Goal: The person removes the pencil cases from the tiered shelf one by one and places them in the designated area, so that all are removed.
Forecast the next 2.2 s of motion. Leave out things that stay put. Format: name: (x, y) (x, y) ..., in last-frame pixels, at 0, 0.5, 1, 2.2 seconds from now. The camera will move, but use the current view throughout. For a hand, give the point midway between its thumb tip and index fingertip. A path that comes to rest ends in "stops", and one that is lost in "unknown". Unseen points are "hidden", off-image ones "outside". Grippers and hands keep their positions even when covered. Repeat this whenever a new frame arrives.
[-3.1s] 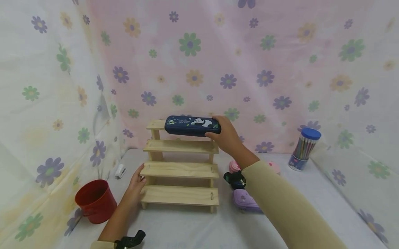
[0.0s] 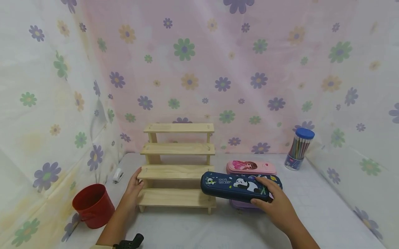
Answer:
dark blue panda pencil case: (236, 187) (247, 200) (262, 212) (267, 221)
right hand: (256, 188) (268, 200) (284, 211) (288, 220)

